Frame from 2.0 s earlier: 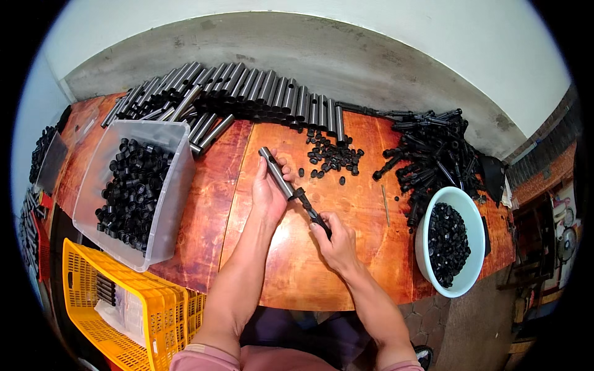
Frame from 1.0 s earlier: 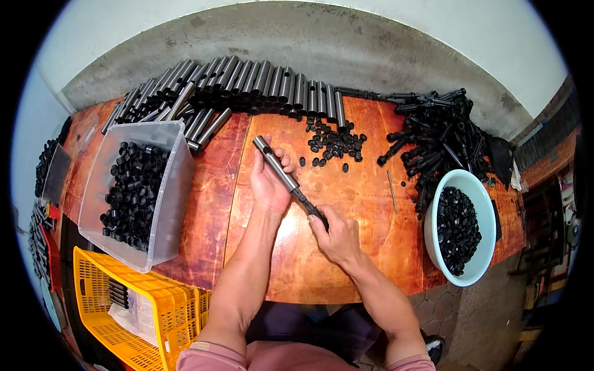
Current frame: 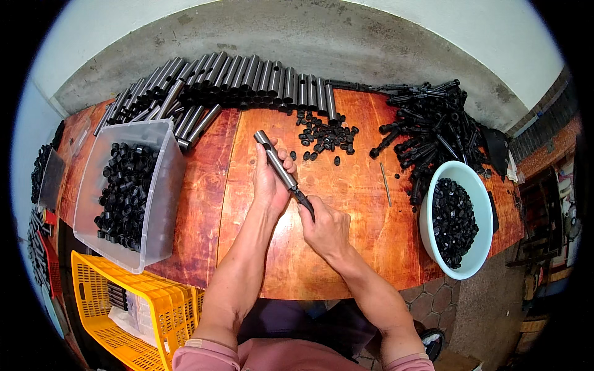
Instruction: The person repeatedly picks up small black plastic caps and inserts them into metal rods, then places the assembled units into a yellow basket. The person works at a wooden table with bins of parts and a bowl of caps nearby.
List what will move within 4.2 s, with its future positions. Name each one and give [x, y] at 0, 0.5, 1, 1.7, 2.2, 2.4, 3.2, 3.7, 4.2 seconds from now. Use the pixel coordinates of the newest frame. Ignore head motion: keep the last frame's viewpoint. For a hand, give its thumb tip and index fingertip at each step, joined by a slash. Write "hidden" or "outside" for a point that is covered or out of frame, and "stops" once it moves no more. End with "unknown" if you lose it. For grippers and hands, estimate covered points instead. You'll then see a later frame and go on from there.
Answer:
metal tube with side hole: [276, 160] [305, 140] [321, 136] [368, 165] [366, 168] [366, 167] [365, 168] [317, 137] [266, 164]
long black plastic insert: [304, 201] [324, 191] [333, 192] [338, 224] [335, 223] [334, 223] [331, 221] [325, 203] [301, 210]
left hand: [257, 144]/[277, 141] [302, 154]/[322, 153] [317, 163]/[337, 168] [345, 189]/[362, 203] [345, 196]/[358, 204] [345, 196]/[357, 205] [344, 195]/[352, 206] [316, 161]/[326, 163] [239, 145]/[262, 142]
right hand: [302, 205]/[309, 202] [320, 193]/[327, 191] [326, 191]/[334, 189] [382, 167]/[367, 158] [369, 168]/[357, 166] [369, 168]/[357, 165] [367, 169]/[355, 166] [338, 184]/[336, 169] [307, 204]/[307, 191]

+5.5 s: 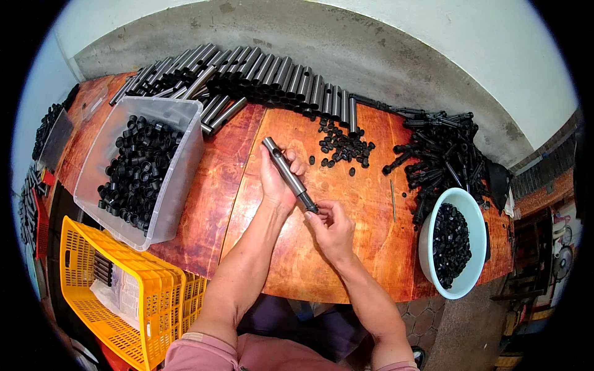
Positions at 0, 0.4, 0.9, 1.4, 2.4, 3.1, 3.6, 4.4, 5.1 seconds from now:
metal tube with side hole: [285, 167] [298, 157] [298, 158] [299, 160] [306, 166] [303, 165] [307, 168] [312, 172] [298, 177]
long black plastic insert: [309, 203] [317, 197] [317, 197] [318, 198] [320, 202] [320, 198] [323, 201] [327, 204] [311, 210]
left hand: [263, 144]/[283, 146] [285, 142]/[293, 132] [293, 143]/[294, 134] [292, 146]/[295, 137] [302, 152]/[303, 144] [296, 150]/[297, 141] [303, 154]/[303, 144] [311, 157]/[308, 149] [281, 149]/[302, 145]
right hand: [308, 212]/[318, 205] [323, 202]/[321, 198] [316, 206]/[318, 199] [316, 207]/[319, 200] [316, 207]/[329, 195] [319, 205]/[328, 201] [322, 206]/[330, 205] [324, 205]/[332, 204] [309, 214]/[321, 207]

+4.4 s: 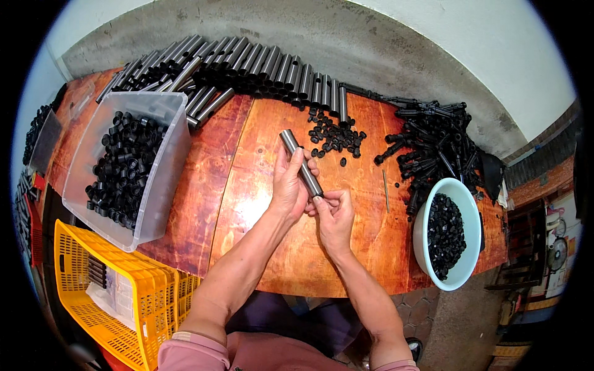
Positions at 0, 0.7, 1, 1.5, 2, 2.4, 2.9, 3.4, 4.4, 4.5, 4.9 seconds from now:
metal tube with side hole: [302, 163] [288, 169] [310, 187] [316, 189] [311, 186] [311, 185] [313, 183] [327, 170] [319, 169] [318, 171] [312, 182]
long black plastic insert: [318, 196] [302, 203] [305, 208] [310, 217] [315, 226] hidden hidden hidden hidden hidden hidden
left hand: [300, 148]/[297, 140] [270, 141]/[291, 136] [286, 153]/[314, 161] [298, 162]/[322, 175] [296, 153]/[316, 160] [298, 153]/[318, 159] [299, 152]/[320, 162] [291, 149]/[301, 145] [147, 151]/[147, 140] [135, 128]/[135, 116] [274, 147]/[276, 136]
right hand: [315, 197]/[323, 196] [300, 207]/[312, 200] [335, 200]/[338, 181] [323, 203]/[336, 186] [335, 191]/[341, 183] [319, 192]/[332, 184] [305, 197]/[320, 185] [319, 185]/[325, 176] [315, 183]/[319, 176] [312, 184]/[317, 176] [310, 195]/[319, 182]

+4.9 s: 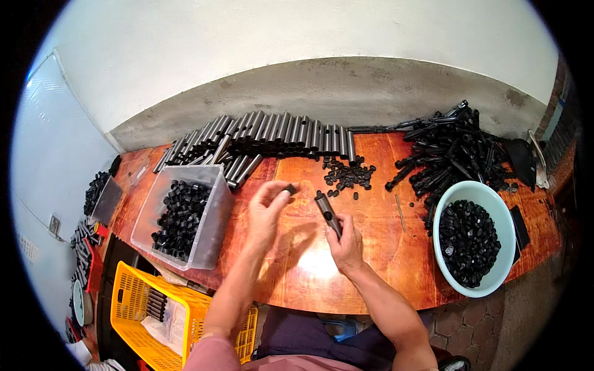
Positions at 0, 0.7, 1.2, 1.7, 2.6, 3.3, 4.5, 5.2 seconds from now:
metal tube with side hole: [330, 217] [329, 218] [324, 221] [324, 228] [332, 219] [317, 219] [322, 219] [323, 221]
round black end cap: [291, 189] [317, 194] [310, 202] hidden hidden hidden hidden hidden
small black oval button: [355, 196] [355, 196] [355, 196] [355, 196] [355, 196] [355, 196] [356, 201] [350, 212]
left hand: [287, 192]/[288, 185] [312, 196]/[318, 185] [308, 195]/[321, 192] [308, 203]/[331, 203] [311, 196]/[335, 202] [307, 190]/[321, 193] [312, 190]/[324, 194] [317, 199]/[330, 201]
right hand: [329, 227]/[337, 216] [326, 227]/[336, 217] [324, 231]/[334, 220] [323, 238]/[328, 229] [328, 226]/[331, 222] [358, 203]/[364, 194] [359, 204]/[361, 199] [355, 216]/[357, 206]

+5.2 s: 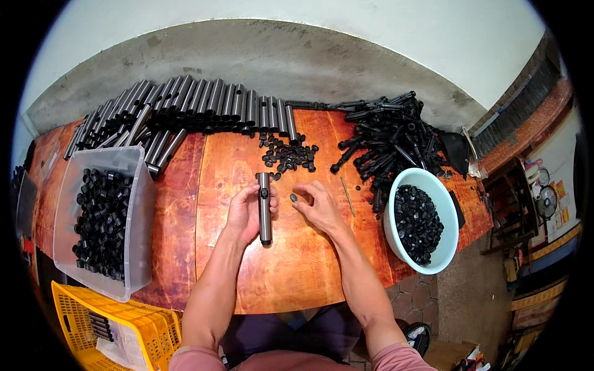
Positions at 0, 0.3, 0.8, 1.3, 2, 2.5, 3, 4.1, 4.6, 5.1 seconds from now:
metal tube with side hole: [265, 209] [269, 209] [274, 209] [279, 210] [279, 213] [268, 205] [268, 204] [269, 203] [268, 203] [281, 219]
left hand: [256, 184]/[270, 185] [265, 186]/[277, 180] [269, 187]/[278, 182] [274, 188]/[281, 179] [280, 192]/[288, 187] [264, 183]/[270, 179] [263, 182]/[267, 181] [265, 186]/[270, 177] [266, 187]/[269, 178] [290, 213]/[287, 192]
right hand: [296, 201]/[297, 189] [297, 202]/[296, 192] [297, 201]/[300, 191] [285, 205]/[286, 192] [283, 203]/[288, 189] [274, 211]/[279, 193] [267, 221]/[273, 197] [268, 222]/[278, 193] [268, 220]/[278, 191] [292, 206]/[294, 203]

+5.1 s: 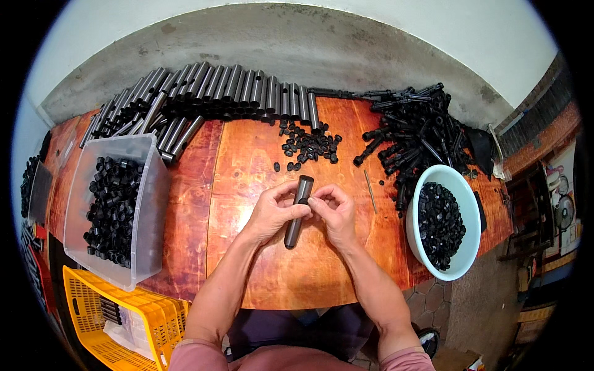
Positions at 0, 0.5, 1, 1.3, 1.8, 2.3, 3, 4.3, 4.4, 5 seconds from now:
metal tube with side hole: [298, 212] [298, 209] [295, 206] [297, 208] [298, 210] [290, 210] [288, 216] [292, 229] stops
left hand: [308, 207]/[307, 184] [309, 202]/[312, 184] [306, 209]/[307, 185] [303, 213]/[306, 189] [302, 217]/[305, 199] [290, 219]/[291, 200] [294, 222]/[292, 205] [297, 237]/[289, 217] [298, 237]/[289, 216] [300, 237]/[294, 209]
right hand: [310, 199]/[313, 196] [312, 197]/[314, 198] [322, 187]/[320, 188] [313, 195]/[310, 187] [315, 206]/[310, 198] [308, 207]/[304, 196] [294, 176]/[296, 172] [288, 180]/[302, 172] [289, 179]/[302, 172] [288, 186]/[301, 178]

